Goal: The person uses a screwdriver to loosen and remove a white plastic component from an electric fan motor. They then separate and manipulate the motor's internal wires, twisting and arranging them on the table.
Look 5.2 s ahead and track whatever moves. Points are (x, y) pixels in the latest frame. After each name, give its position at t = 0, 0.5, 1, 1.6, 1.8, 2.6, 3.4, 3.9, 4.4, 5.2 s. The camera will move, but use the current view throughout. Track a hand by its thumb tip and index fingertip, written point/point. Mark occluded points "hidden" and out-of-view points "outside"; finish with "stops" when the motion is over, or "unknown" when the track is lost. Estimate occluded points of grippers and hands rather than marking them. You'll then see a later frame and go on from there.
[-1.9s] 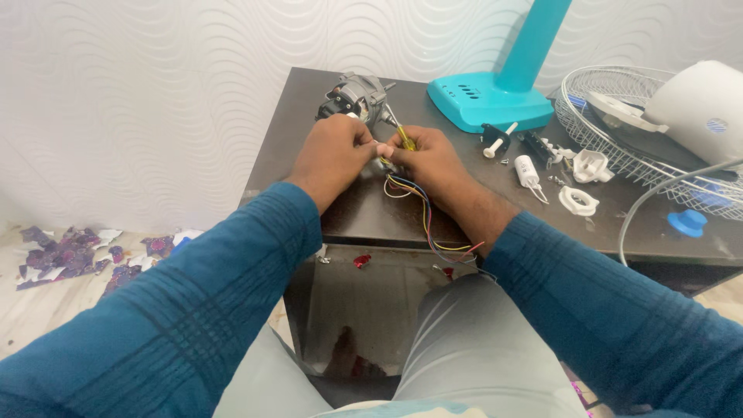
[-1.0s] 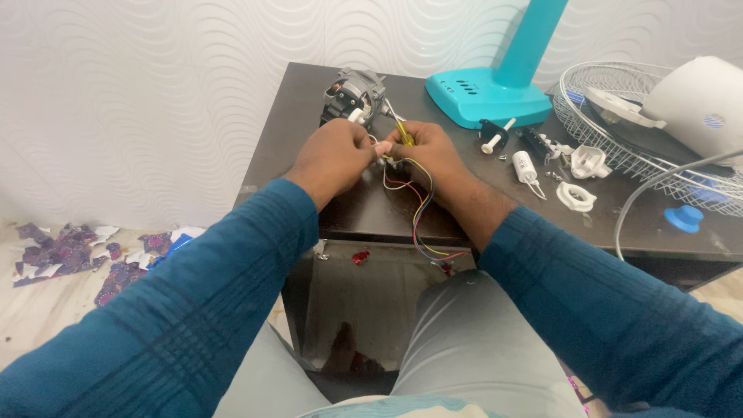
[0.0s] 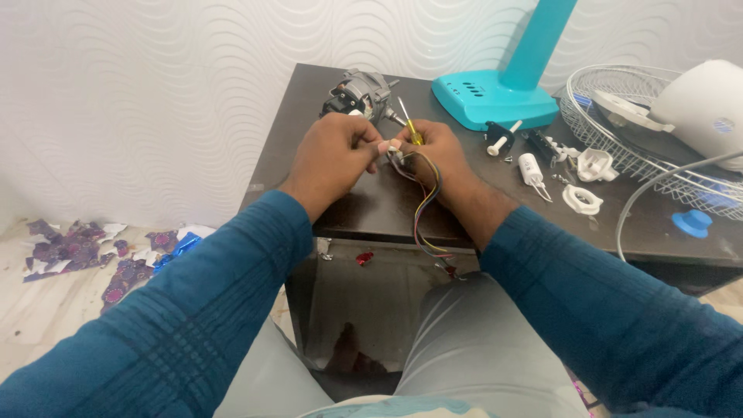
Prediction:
yellow-handled screwdriver: (412, 127) (409, 128) (411, 123) (411, 128) (407, 131) (404, 133) (412, 145) (424, 151) (452, 139) (464, 136)
bundle of multicolored motor wires: (432, 188) (432, 187) (436, 184) (435, 188) (433, 189) (427, 189) (370, 189) (383, 189) (421, 182) (429, 175)
left hand: (382, 145)/(377, 152) (391, 146)/(378, 161) (375, 140)/(376, 154) (388, 161)/(367, 169) (382, 157)/(368, 164) (384, 155)/(378, 166) (347, 122)/(352, 134) (339, 123)/(344, 134) (342, 135)/(347, 141) (367, 143)/(366, 153)
right hand: (390, 144)/(400, 150) (388, 144)/(395, 150) (393, 142)/(398, 146) (392, 150)/(398, 151) (386, 156)/(396, 159) (387, 158)/(400, 159) (392, 151)/(394, 168) (404, 171)/(407, 177) (432, 159)/(436, 166) (441, 148)/(448, 157)

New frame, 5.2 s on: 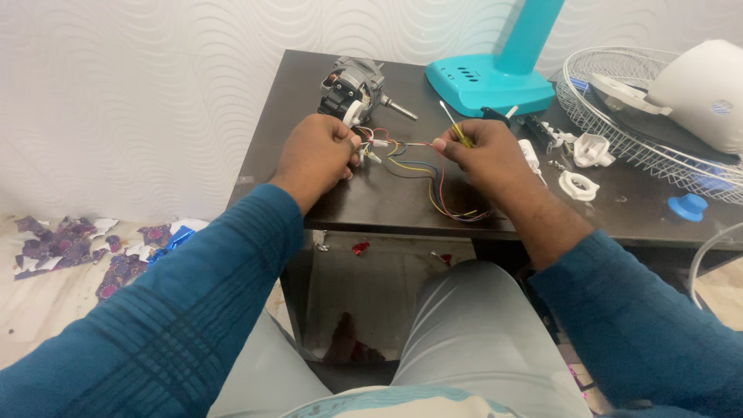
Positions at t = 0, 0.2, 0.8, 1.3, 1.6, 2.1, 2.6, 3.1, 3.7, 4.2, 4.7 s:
yellow-handled screwdriver: (457, 129) (455, 132) (402, 127) (405, 119) (394, 131) (430, 125) (448, 121) (418, 103) (400, 115) (398, 113) (393, 115)
bundle of multicolored motor wires: (423, 170) (421, 168) (411, 181) (411, 180) (410, 186) (423, 150) (418, 152) (408, 159) stops
right hand: (434, 142)/(441, 150) (438, 149)/(444, 157) (383, 157)/(392, 147) (395, 146)/(396, 136) (391, 155)/(398, 142) (432, 147)/(424, 145) (429, 153)/(450, 150) (396, 130)/(410, 126) (380, 138)/(381, 136) (378, 138)/(380, 138) (374, 143)/(374, 143)

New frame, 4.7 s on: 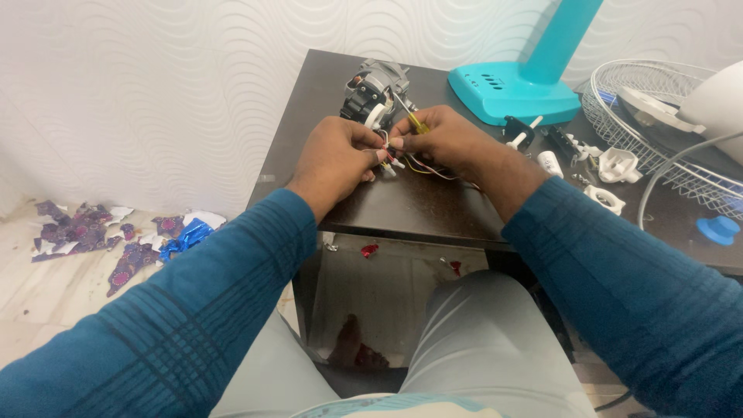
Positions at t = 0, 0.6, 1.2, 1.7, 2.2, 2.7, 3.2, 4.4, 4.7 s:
left hand: (385, 153)/(383, 146) (380, 147)/(378, 143) (384, 151)/(381, 151) (385, 145)/(383, 145) (380, 142)/(373, 141) (321, 146)/(315, 145) (286, 114)/(274, 103) (329, 111)/(315, 103) (390, 156)/(365, 148)

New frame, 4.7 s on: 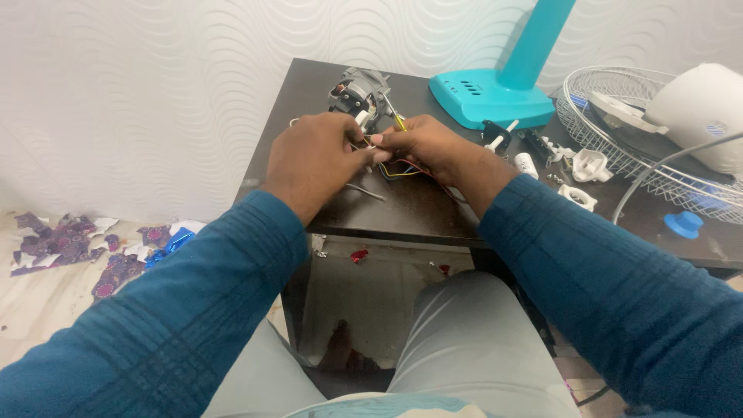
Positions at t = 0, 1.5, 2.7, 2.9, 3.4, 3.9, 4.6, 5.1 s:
yellow-handled screwdriver: (399, 121) (396, 128) (401, 122) (407, 121) (460, 120) (389, 126) (409, 127) (415, 123)
bundle of multicolored motor wires: (409, 170) (400, 168) (411, 172) (416, 170) (426, 165) (423, 181) (424, 193) (427, 193)
left hand: (380, 159)/(355, 151) (361, 134)/(361, 141) stops
right hand: (377, 139)/(379, 146) (383, 145)/(384, 139) (381, 139)/(384, 143) (387, 136)/(391, 140) (444, 140)/(448, 142) (380, 149)/(385, 146) (384, 146)/(389, 146) (388, 142)/(389, 139)

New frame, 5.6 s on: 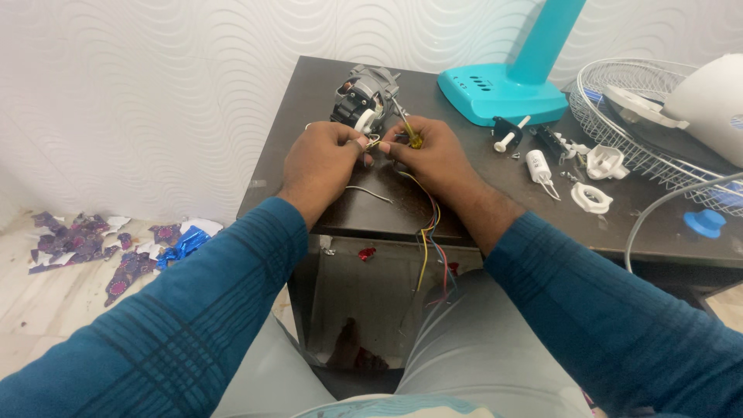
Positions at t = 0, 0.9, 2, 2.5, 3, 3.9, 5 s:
yellow-handled screwdriver: (409, 129) (409, 124) (433, 127) (455, 136) (467, 113) (482, 132) (423, 141)
bundle of multicolored motor wires: (430, 195) (419, 192) (406, 186) (446, 189) (432, 185) (463, 170) (467, 225)
left hand: (363, 137)/(367, 149) (365, 140)/(368, 146) (365, 133)/(369, 146) (372, 141)/(368, 155) (384, 166)/(383, 153) (401, 182)/(388, 170) (399, 182)/(405, 167)
right hand: (384, 150)/(388, 149) (378, 150)/(378, 143) (402, 147)/(403, 139) (426, 155)/(429, 156) (437, 130)/(451, 135) (451, 144)/(452, 142) (409, 152)/(416, 152)

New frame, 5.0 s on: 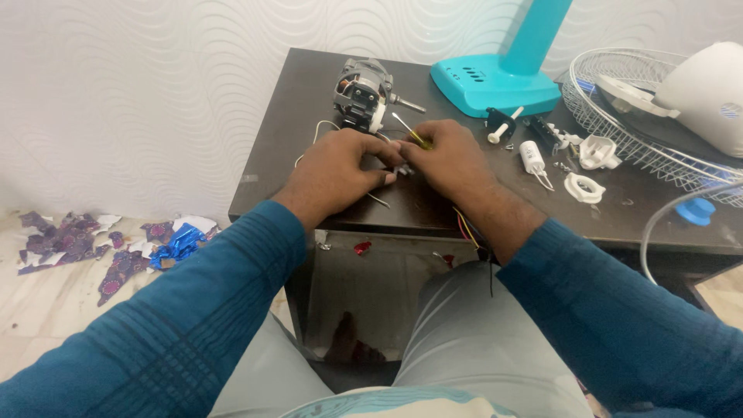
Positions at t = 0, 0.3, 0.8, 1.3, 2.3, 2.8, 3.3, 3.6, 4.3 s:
yellow-handled screwdriver: (416, 136) (413, 131) (413, 129) (424, 143) (437, 139) (500, 124) (501, 108) (400, 145) (503, 167)
grey metal fan motor: (363, 93) (363, 93) (365, 93) (377, 100) (382, 101) (384, 95) (374, 96) (380, 98) (380, 98)
bundle of multicolored motor wires: (461, 219) (457, 218) (455, 216) (463, 228) (473, 229) (448, 159) (437, 158) (375, 135) (434, 155)
left hand: (392, 178)/(397, 162) (385, 158)/(392, 143) (383, 162)/(390, 133) (382, 162)/(384, 140) (413, 160)/(403, 141) (364, 120)/(372, 131) (346, 118)/(355, 123) (352, 115)/(362, 119) (337, 98)/(343, 98)
right hand: (402, 147)/(409, 147) (397, 149)/(405, 153) (401, 146)/(411, 153) (413, 160)/(422, 161) (413, 151)/(408, 158) (476, 121)/(466, 125) (465, 110)/(483, 105) (389, 164)/(403, 144) (473, 184)/(467, 195)

